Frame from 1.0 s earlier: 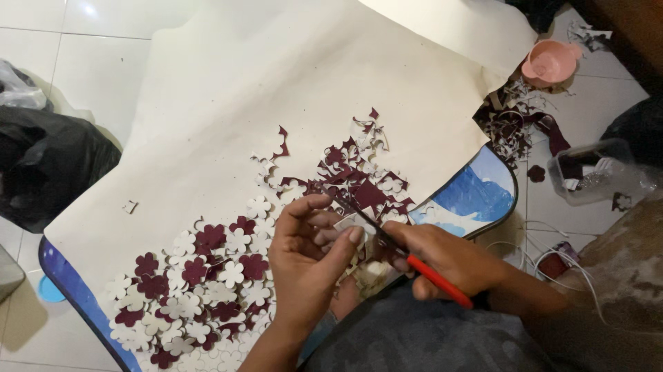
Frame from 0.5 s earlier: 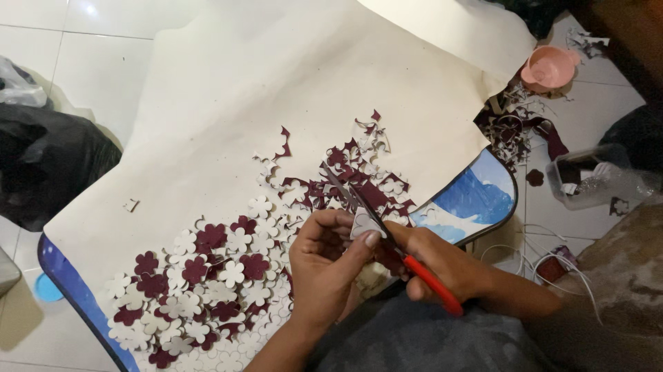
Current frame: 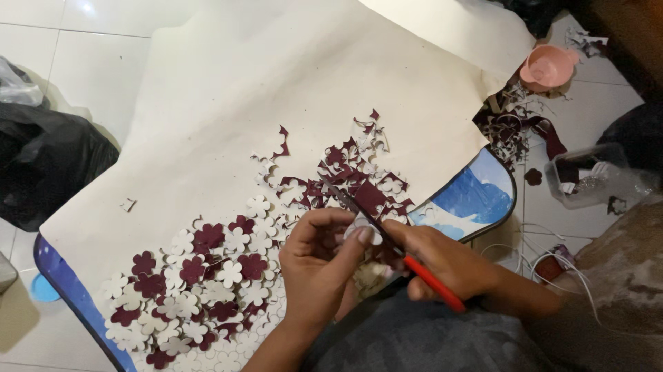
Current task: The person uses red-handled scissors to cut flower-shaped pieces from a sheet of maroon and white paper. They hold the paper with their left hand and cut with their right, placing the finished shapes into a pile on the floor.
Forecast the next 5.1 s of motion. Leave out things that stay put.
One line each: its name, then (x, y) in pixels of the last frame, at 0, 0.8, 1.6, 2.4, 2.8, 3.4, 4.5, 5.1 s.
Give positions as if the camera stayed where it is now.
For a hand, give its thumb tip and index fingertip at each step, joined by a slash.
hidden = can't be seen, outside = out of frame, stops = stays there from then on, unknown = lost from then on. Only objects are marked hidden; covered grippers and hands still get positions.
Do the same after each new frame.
small white paper flower piece: (363, 229) (352, 229) (345, 230) (342, 225) (340, 218) (350, 224) (359, 228) (355, 224)
left hand: (361, 235)/(352, 219) (350, 236)/(342, 215) (350, 234)/(329, 208) (338, 233)/(312, 203) (339, 230)/(312, 201) (348, 239)/(321, 206) (364, 239)/(349, 226) (364, 235)/(352, 221)
right hand: (421, 290)/(380, 232) (422, 285)/(393, 262) (417, 288)/(378, 250) (421, 295)/(398, 266) (421, 291)/(402, 263) (418, 297)/(399, 260) (420, 291)/(370, 254) (407, 285)/(378, 259)

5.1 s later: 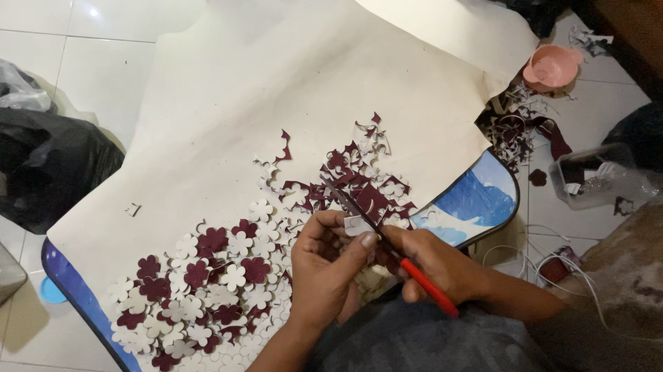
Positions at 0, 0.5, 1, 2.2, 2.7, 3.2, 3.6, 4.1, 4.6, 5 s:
small white paper flower piece: (358, 226) (367, 238) (360, 236) (353, 237) (349, 234) (343, 229) (346, 223) (357, 231) (366, 230) (366, 228)
left hand: (367, 238)/(355, 223) (365, 241)/(355, 224) (357, 240)/(344, 220) (363, 243)/(341, 217) (356, 243)/(331, 214) (343, 238)/(322, 212) (337, 229)/(315, 208) (364, 241)/(347, 220) (362, 235)/(358, 231) (362, 232)/(355, 229)
right hand: (410, 288)/(382, 261) (419, 297)/(375, 239) (420, 296)/(389, 259) (419, 299)/(387, 254) (426, 297)/(401, 264) (427, 295)/(403, 268) (423, 295)/(411, 271) (416, 289)/(393, 260) stops

